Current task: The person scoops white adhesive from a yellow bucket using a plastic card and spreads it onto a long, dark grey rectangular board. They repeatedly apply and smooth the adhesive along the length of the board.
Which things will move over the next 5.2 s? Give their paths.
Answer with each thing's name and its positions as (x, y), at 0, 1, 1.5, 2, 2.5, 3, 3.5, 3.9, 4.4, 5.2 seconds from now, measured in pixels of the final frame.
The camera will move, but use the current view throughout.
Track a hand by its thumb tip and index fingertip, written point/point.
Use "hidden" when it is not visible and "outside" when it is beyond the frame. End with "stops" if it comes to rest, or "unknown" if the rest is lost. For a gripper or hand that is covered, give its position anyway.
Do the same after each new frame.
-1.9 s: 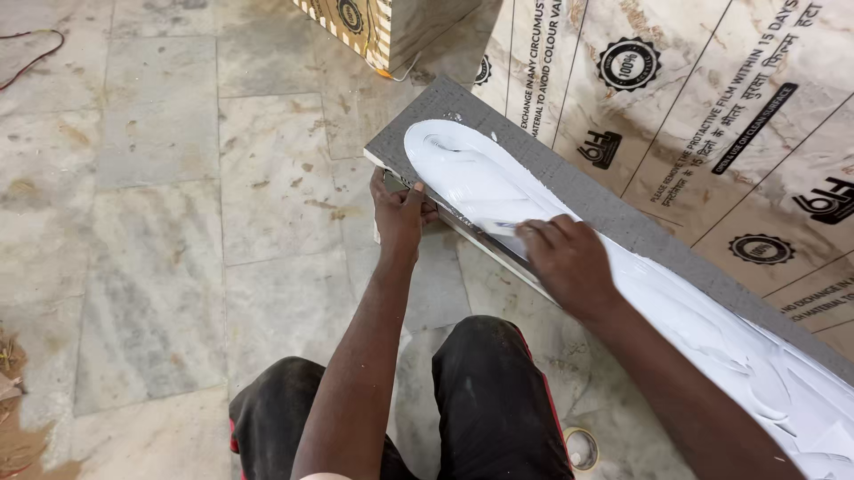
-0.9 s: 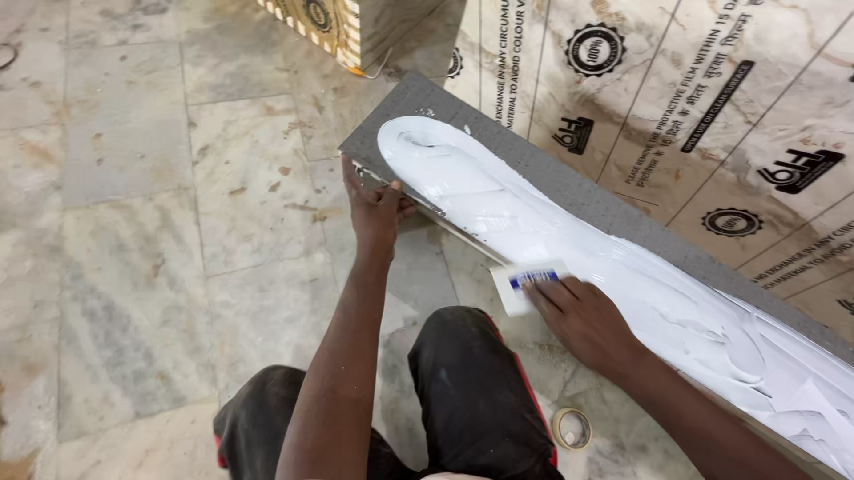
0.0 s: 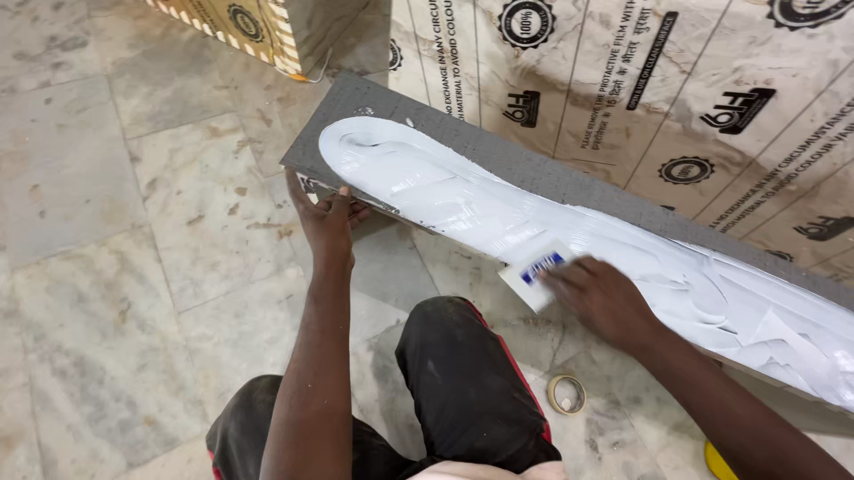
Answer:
white plastic spreader card with blue logo: (539, 271) (561, 196) (415, 128) (358, 96) (340, 86) (349, 91) (358, 96) (365, 100) (279, 75) (296, 92)
left hand: (345, 190)/(289, 173) (368, 193)/(321, 172) (366, 190)/(316, 168) (358, 193)/(304, 172) (357, 188)/(327, 166) (314, 181)/(305, 156) (313, 183)/(307, 158) (302, 177)/(302, 161) (299, 181)/(304, 165) (302, 187)/(317, 173)
right hand: (566, 296)/(545, 272) (576, 208)/(584, 199) (404, 152)/(420, 144) (371, 101)/(377, 90) (355, 97)/(359, 96) (311, 119)/(315, 119) (310, 105)/(320, 105) (372, 114)/(380, 115) (305, 86)/(313, 86) (349, 109)/(356, 107)

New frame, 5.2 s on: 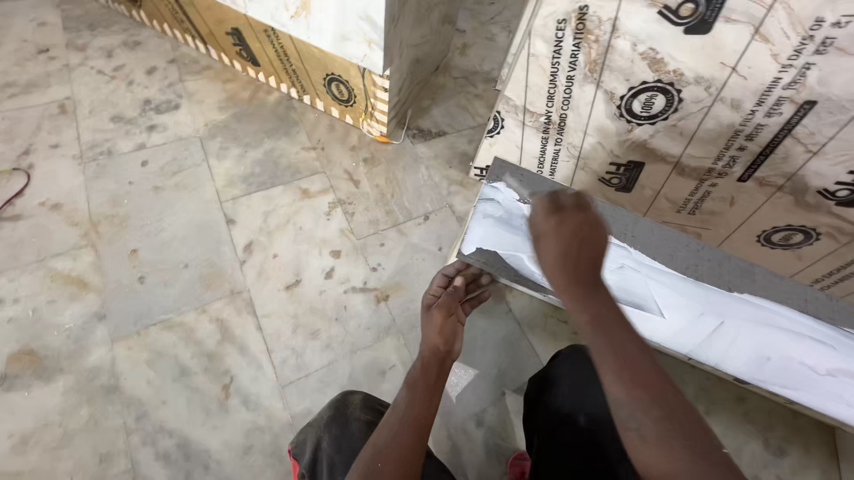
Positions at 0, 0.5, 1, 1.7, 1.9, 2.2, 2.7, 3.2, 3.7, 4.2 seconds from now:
white plastic spreader card with blue logo: (478, 201) (507, 219) (483, 260) (535, 278) (504, 244) (523, 297) (547, 277) (522, 305) (555, 318) (586, 332)
right hand: (525, 211)/(532, 210) (518, 246)/(515, 232) (505, 285)/(497, 264) (566, 289)/(555, 273) (527, 261)/(514, 239) (539, 319)/(528, 295) (571, 295)/(569, 281) (543, 331)/(536, 316) (575, 347)/(569, 330) (604, 355)/(598, 338)

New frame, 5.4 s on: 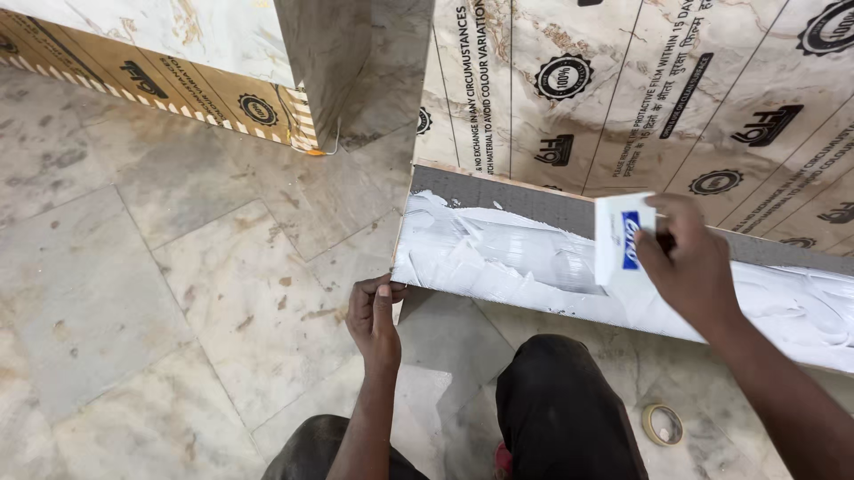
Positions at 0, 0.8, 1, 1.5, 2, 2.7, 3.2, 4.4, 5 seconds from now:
white plastic spreader card with blue logo: (623, 240) (526, 237) (513, 210) (514, 214) (478, 210) (453, 211) (404, 147) (429, 229) (429, 177)
left hand: (382, 286)/(391, 280) (384, 263)/(383, 262) (391, 253)/(386, 245) (380, 196)/(386, 188) (417, 161)/(421, 160) (401, 154)/(402, 155) (345, 155)/(390, 157) (340, 158)/(389, 160) (339, 162)/(389, 162)
right hand: (637, 241)/(648, 212) (541, 227)/(545, 222) (526, 206)/(532, 193) (530, 205)/(529, 194) (488, 199)/(490, 191) (460, 199)/(460, 188) (411, 132)/(417, 127) (433, 220)/(438, 213) (431, 167)/(443, 166)

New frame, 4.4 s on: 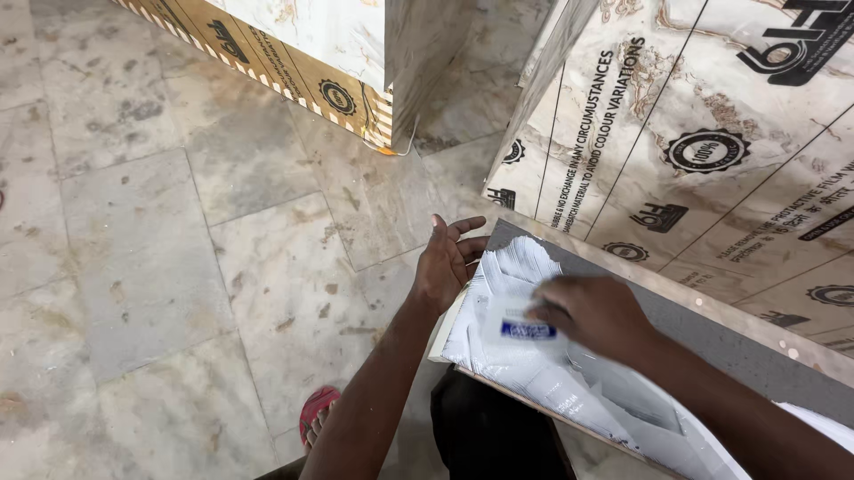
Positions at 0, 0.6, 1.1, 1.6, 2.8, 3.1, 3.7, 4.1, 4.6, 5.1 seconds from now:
white plastic spreader card with blue logo: (524, 324) (528, 253) (527, 230) (551, 335) (574, 338) (640, 348) (601, 307) (607, 312) (676, 442) (644, 329)
left hand: (433, 215)/(484, 221) (430, 219)/(482, 222) (429, 220)/(480, 223) (443, 220)/(490, 221) (450, 221)/(501, 231) (448, 224)/(499, 233) (464, 229)/(500, 235) (463, 229)/(499, 235) (449, 221)/(486, 233) (454, 219)/(488, 232)
right hand: (532, 316)/(537, 306) (535, 244)/(547, 242) (536, 221)/(551, 221) (568, 325)/(575, 319) (591, 334)/(603, 332) (657, 349)/(661, 347) (614, 309)/(627, 311) (626, 316)/(639, 316) (700, 445)/(704, 433) (665, 328)/(674, 330)

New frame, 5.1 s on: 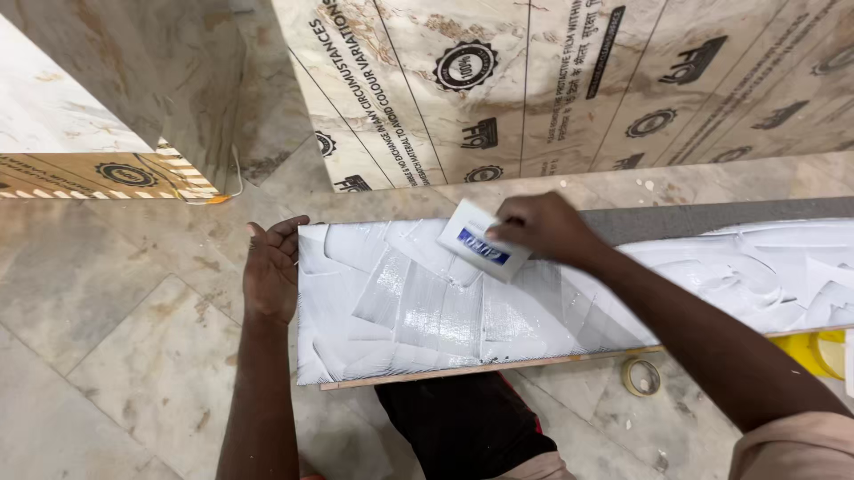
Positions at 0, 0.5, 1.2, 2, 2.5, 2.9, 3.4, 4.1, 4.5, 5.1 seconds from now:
white plastic spreader card with blue logo: (484, 241) (486, 204) (622, 185) (355, 181) (331, 176) (338, 310) (310, 331) (407, 166) (617, 202) outside
left hand: (248, 225)/(304, 219) (245, 224)/(302, 217) (250, 222)/(307, 215) (222, 228)/(286, 212) (220, 234)/(283, 217) (209, 233)/(273, 216) (183, 274)/(251, 253) (206, 368)/(260, 355) (403, 441)/(406, 441) (652, 462)/(650, 466)
right hand: (498, 233)/(510, 230) (495, 195)/(503, 197) (628, 184)/(640, 191) (351, 178)/(365, 167) (333, 174)/(349, 164) (337, 301)/(348, 282) (311, 323)/(326, 298) (411, 162)/(431, 152) (640, 216)/(641, 214) outside

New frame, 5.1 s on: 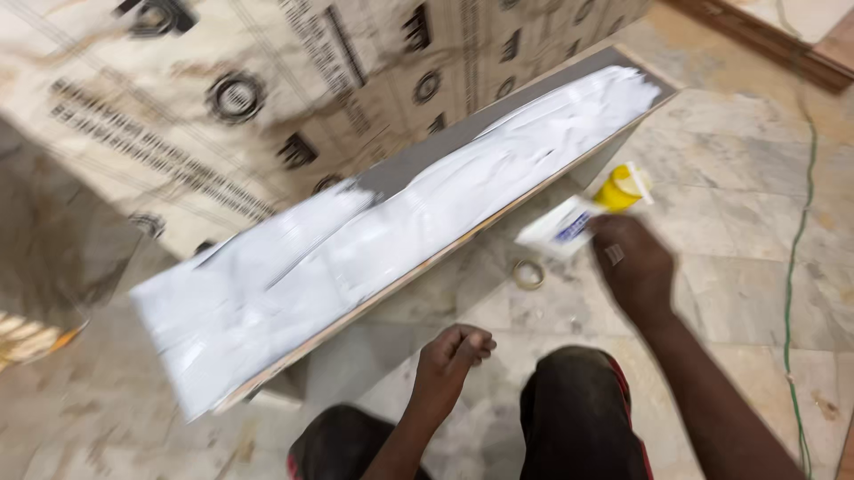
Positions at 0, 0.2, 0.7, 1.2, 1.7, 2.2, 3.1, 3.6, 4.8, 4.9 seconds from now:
white plastic spreader card with blue logo: (563, 228) (560, 242) (553, 195) (558, 235) (559, 254) (530, 284) (494, 287) (499, 290) (550, 230) (550, 230)
small yellow adhesive bucket: (619, 189) (619, 189) (619, 189) (619, 189) (619, 189) (610, 198) (605, 259) (615, 268) (513, 119) (472, 120)
long white plastic strip: (639, 183) (639, 183) (639, 183) (616, 194) (642, 206) (641, 224) (650, 271) (668, 271) (603, 72) (557, 93)
left hand: (477, 333)/(487, 339) (537, 303)/(542, 290) (541, 213)/(549, 215) (546, 233)/(550, 238) (552, 248)/(549, 248) (521, 273)/(517, 270) (480, 282)/(483, 284) (517, 295)/(505, 292) (500, 190)/(468, 90) (462, 188)/(434, 83)
right hand: (593, 239)/(595, 227) (581, 257)/(581, 249) (597, 221)/(600, 210) (625, 215)/(633, 221) (630, 220)/(640, 220) (610, 214)/(625, 219) (612, 285)/(627, 277) (626, 296)/(642, 284) (629, 116)/(640, 93) (599, 111)/(596, 96)

